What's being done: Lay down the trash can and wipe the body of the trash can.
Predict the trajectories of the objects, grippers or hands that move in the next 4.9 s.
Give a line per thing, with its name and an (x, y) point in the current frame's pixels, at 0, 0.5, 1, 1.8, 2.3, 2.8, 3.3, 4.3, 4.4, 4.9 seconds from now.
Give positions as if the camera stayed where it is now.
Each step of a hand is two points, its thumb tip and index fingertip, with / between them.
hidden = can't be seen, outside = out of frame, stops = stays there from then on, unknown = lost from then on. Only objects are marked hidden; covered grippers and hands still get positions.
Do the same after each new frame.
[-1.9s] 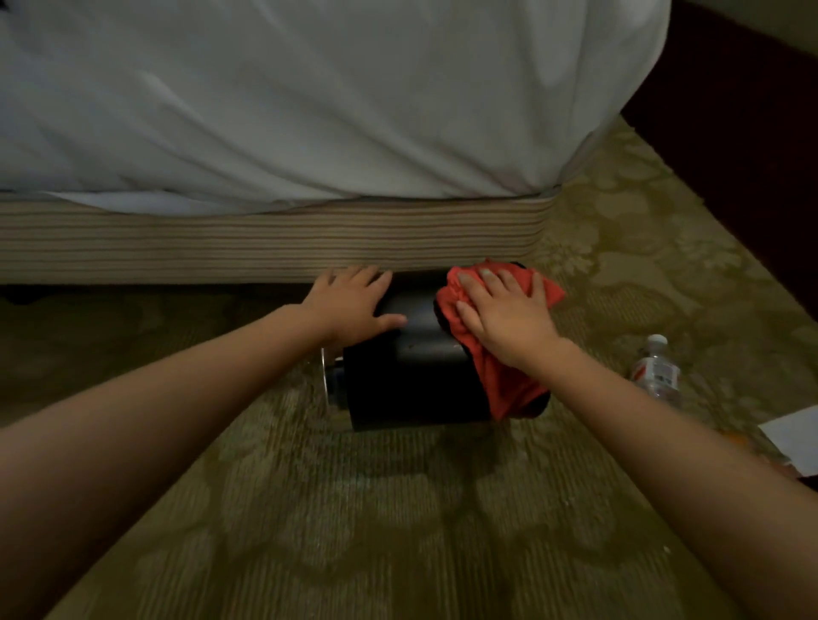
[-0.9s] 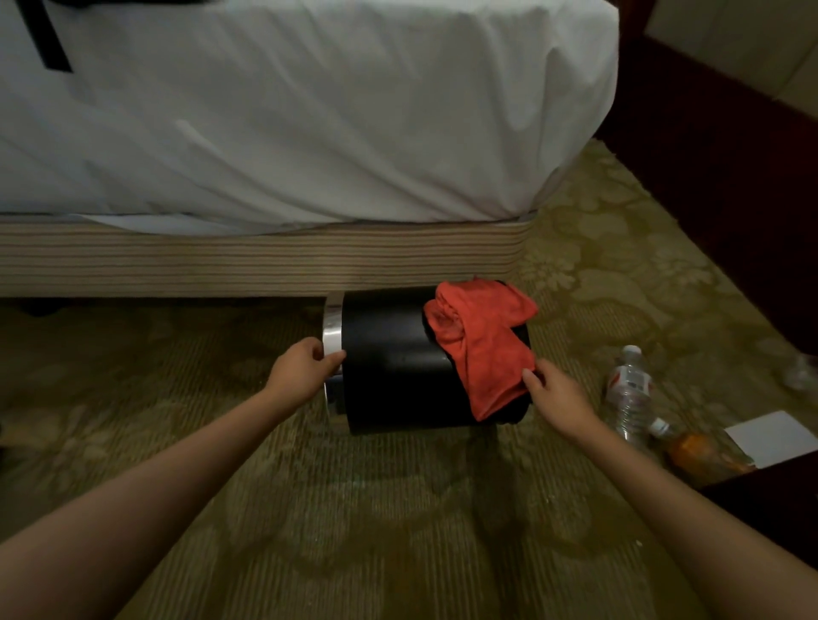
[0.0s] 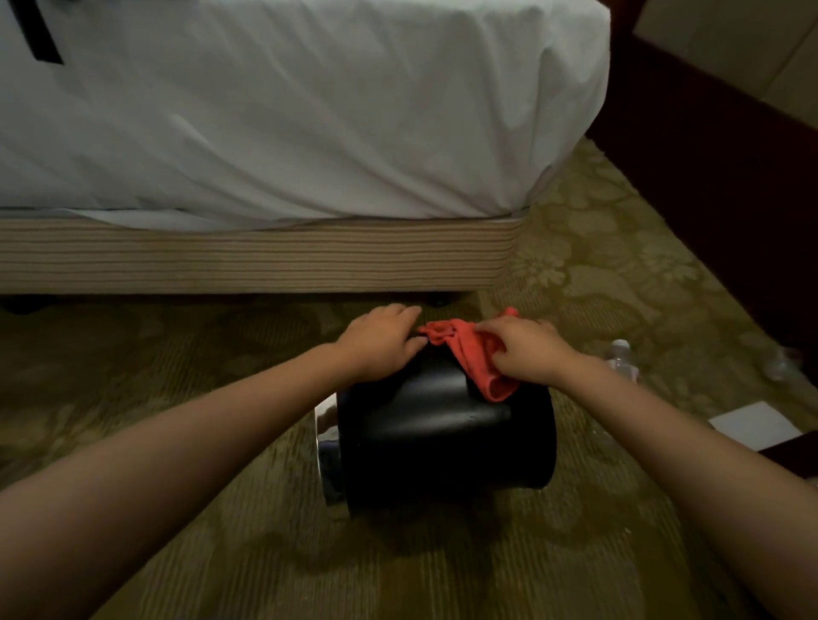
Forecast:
black trash can with silver rim: (435, 424) (434, 420) (429, 414) (429, 409) (429, 405) (428, 399) (428, 403) (417, 393) (419, 391) (425, 393)
red rag: (477, 353) (486, 362) (412, 383) (371, 394) (385, 379) (401, 341) (401, 375) (431, 394) (393, 370) (448, 362)
left hand: (427, 335)/(419, 300) (506, 339)/(485, 324) (436, 401)/(423, 355) (392, 432)/(381, 376) (416, 391)/(392, 346) (424, 327)/(404, 319) (434, 399)/(418, 342) (414, 430)/(456, 407) (401, 403)/(422, 358) (484, 364)/(465, 320)
right hand: (494, 352)/(470, 326) (519, 331)/(509, 310) (486, 328)/(485, 313) (474, 331)/(477, 334) (473, 324)/(478, 328) (474, 319)/(479, 320) (472, 326)/(471, 315) (481, 309)/(476, 313) (482, 308)/(475, 312) (484, 309)/(478, 318)

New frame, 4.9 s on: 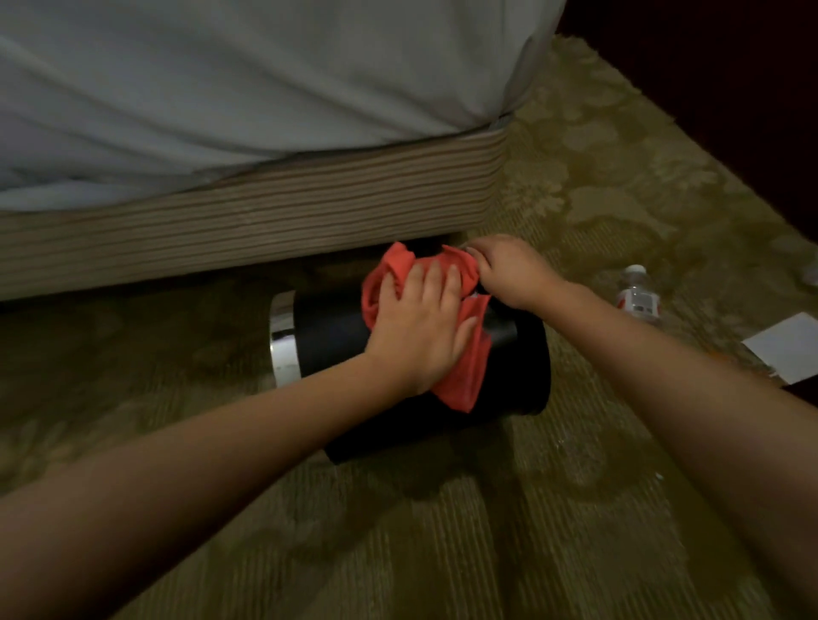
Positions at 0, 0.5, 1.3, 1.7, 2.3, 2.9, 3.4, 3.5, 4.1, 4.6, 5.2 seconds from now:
black trash can with silver rim: (412, 358) (414, 360) (415, 364) (410, 366) (404, 344) (393, 311) (390, 305) (389, 305) (393, 305) (390, 311) (394, 328)
red rag: (432, 320) (338, 329) (343, 325) (328, 364) (362, 308) (342, 274) (354, 305) (351, 282) (368, 304) (370, 325) (368, 333)
left hand: (473, 316)/(446, 265) (372, 307)/(344, 296) (383, 292)/(350, 285) (369, 438)/(353, 357) (393, 297)/(365, 260) (364, 263)/(353, 229) (370, 354)/(376, 303) (379, 287)/(366, 243) (385, 356)/(391, 309) (353, 324)/(281, 248) (340, 315)/(264, 307)
right hand: (469, 249)/(464, 262) (474, 258)/(463, 256) (471, 260)/(459, 254) (471, 260)/(461, 252) (455, 233)/(460, 243) (449, 248)/(434, 221) (446, 239)/(436, 216) (443, 235)/(436, 215) (445, 238)/(435, 213) (476, 283)/(509, 272) (479, 314)/(494, 311)

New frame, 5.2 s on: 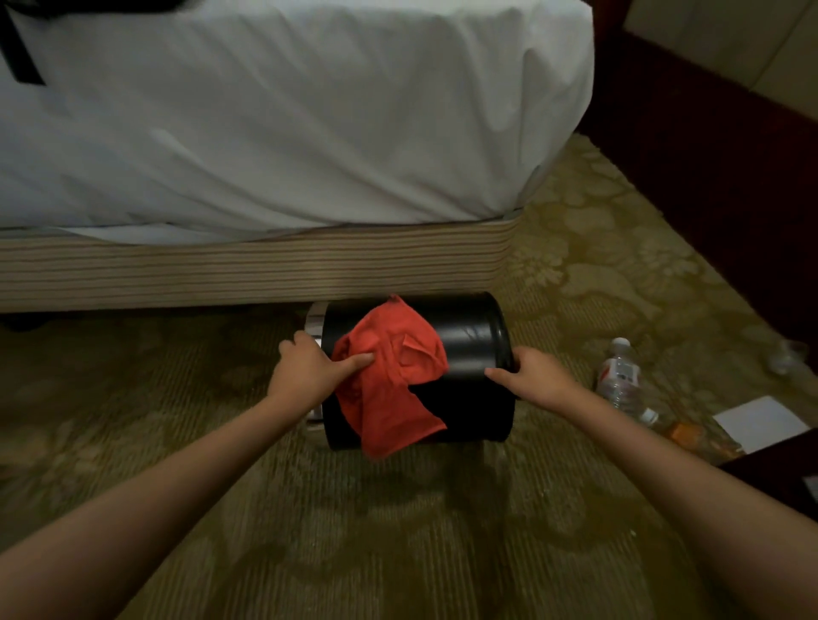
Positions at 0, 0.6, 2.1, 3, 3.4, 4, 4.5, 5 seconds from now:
black trash can with silver rim: (412, 371) (411, 389) (405, 383) (408, 383) (409, 384) (409, 385) (404, 381) (402, 380)
red rag: (390, 373) (387, 364) (459, 360) (359, 350) (350, 377) (373, 369) (439, 347) (451, 354)
left hand: (371, 356)/(305, 341) (412, 341)/(400, 307) (480, 339)/(479, 306) (371, 312)/(368, 306) (365, 402)/(360, 361) (393, 365)/(379, 330) (464, 331)/(450, 303) (467, 403)/(466, 351)
right hand: (483, 367)/(496, 366) (469, 334)/(457, 311) (493, 298)/(498, 272) (473, 313)/(468, 300) (471, 314)/(465, 299) (468, 302)/(459, 297) (477, 285)/(465, 280) (487, 283)/(474, 276)

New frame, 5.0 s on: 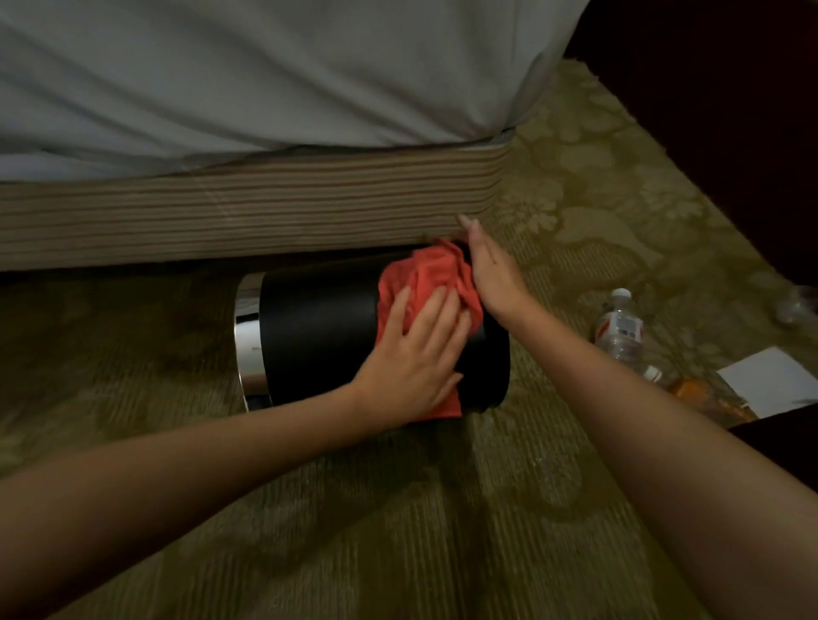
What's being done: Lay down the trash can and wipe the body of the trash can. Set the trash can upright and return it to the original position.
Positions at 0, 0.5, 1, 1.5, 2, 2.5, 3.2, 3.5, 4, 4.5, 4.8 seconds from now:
black trash can with silver rim: (373, 345) (370, 330) (370, 333) (371, 326) (373, 320) (376, 316) (370, 317) (374, 318) (423, 297) (514, 273) (557, 293)
red rag: (429, 313) (392, 290) (410, 299) (351, 264) (332, 287) (345, 285) (349, 294) (391, 287) (474, 253) (599, 277) (641, 322)
left hand: (449, 371)/(447, 309) (430, 308)/(400, 241) (451, 386)/(435, 298) (386, 244)/(360, 229) (350, 357)/(344, 269) (392, 308)/(366, 258) (246, 322)/(240, 316) (251, 321)/(252, 338) (348, 256)/(342, 276) (605, 205)/(576, 210) (691, 253)/(669, 252)
right hand: (473, 224)/(458, 217) (470, 214)/(454, 213) (474, 210)/(462, 207) (472, 205)/(466, 202) (473, 206)/(470, 203) (470, 200)/(464, 205) (332, 311)/(326, 253) (386, 308)/(384, 263) (468, 269)/(481, 230) (605, 267)/(611, 246) (661, 301)/(667, 277)

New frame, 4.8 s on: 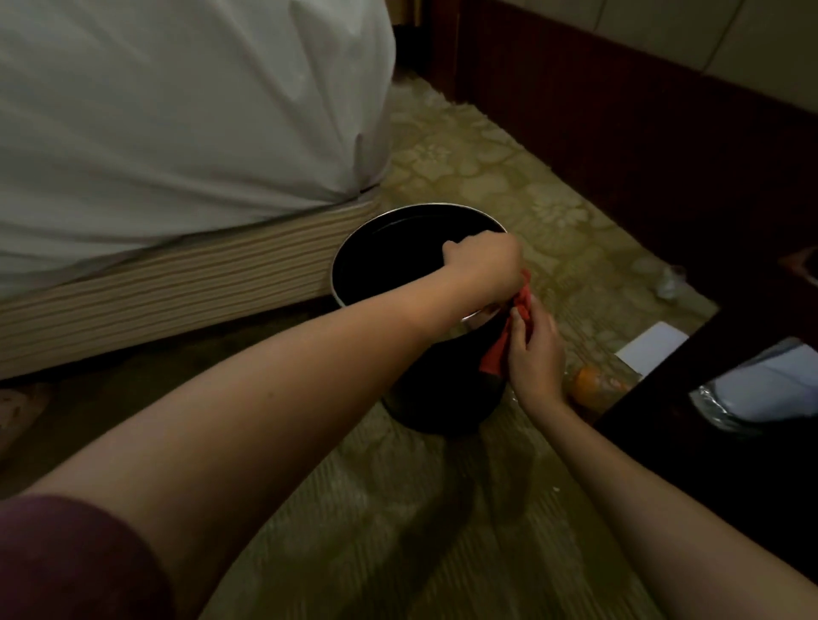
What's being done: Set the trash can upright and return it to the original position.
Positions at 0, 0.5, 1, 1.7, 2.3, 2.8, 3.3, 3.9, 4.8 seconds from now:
black trash can with silver rim: (432, 320) (452, 333) (440, 347) (461, 360) (465, 358) (463, 354) (449, 350) (433, 361) (384, 386)
red rag: (509, 330) (527, 355) (485, 377) (487, 420) (503, 411) (494, 402) (562, 321) (547, 370) (510, 371)
left hand: (516, 269)/(505, 270) (491, 313)/(475, 300) (413, 347)/(423, 341) (447, 375)/(445, 374) (454, 373)/(448, 372) (461, 372)/(457, 371) (364, 288)/(337, 295) (349, 296)/(332, 313) (292, 335)/(278, 357)
right hand: (516, 310)/(521, 288) (534, 348)/(541, 330) (464, 382)/(504, 354) (451, 424)/(509, 407) (435, 429)/(507, 398) (433, 421)/(506, 376) (552, 270)/(545, 266) (526, 324)/(534, 335) (486, 317)/(489, 335)

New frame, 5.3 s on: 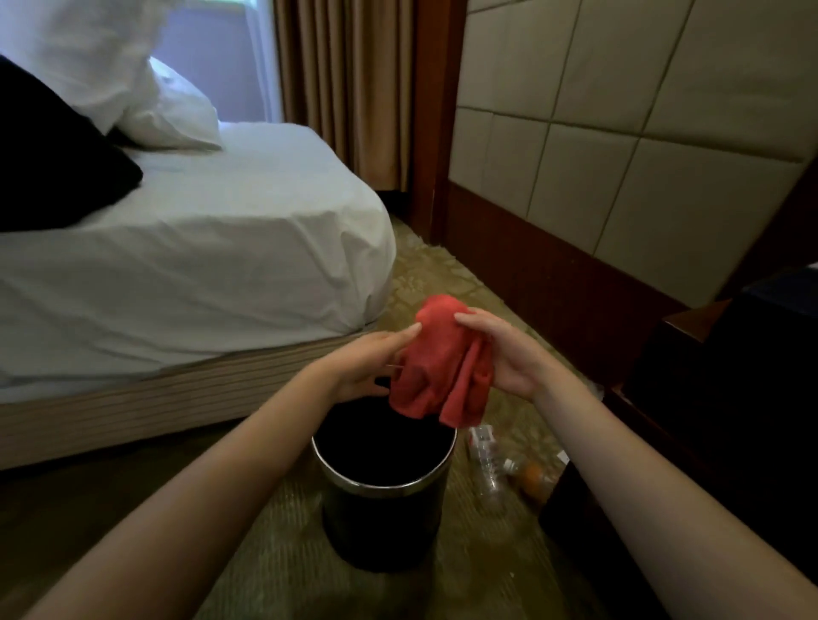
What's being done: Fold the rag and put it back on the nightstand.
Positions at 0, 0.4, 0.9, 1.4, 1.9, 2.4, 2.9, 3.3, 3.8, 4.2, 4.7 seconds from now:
red rag: (442, 363) (414, 368) (390, 416) (430, 333) (417, 344) (342, 311) (350, 349) (407, 359) (414, 337) (424, 357) (372, 323)
left hand: (421, 327)/(428, 346) (384, 321)/(371, 323) (413, 334)/(418, 315) (418, 305)/(397, 303) (420, 242)/(420, 231) (362, 203)/(368, 197) (313, 224)/(310, 227) (363, 287)/(347, 284) (411, 274)/(422, 257) (406, 280)/(423, 276) (361, 222)/(387, 233)
right hand: (451, 319)/(444, 315) (419, 331)/(427, 315) (414, 351)/(410, 340) (486, 262)/(477, 264) (463, 325)/(455, 329) (431, 366)/(435, 334) (447, 351)/(442, 350) (467, 299)/(457, 289) (449, 281)/(432, 271) (443, 283)/(432, 280) (397, 322)/(408, 308)

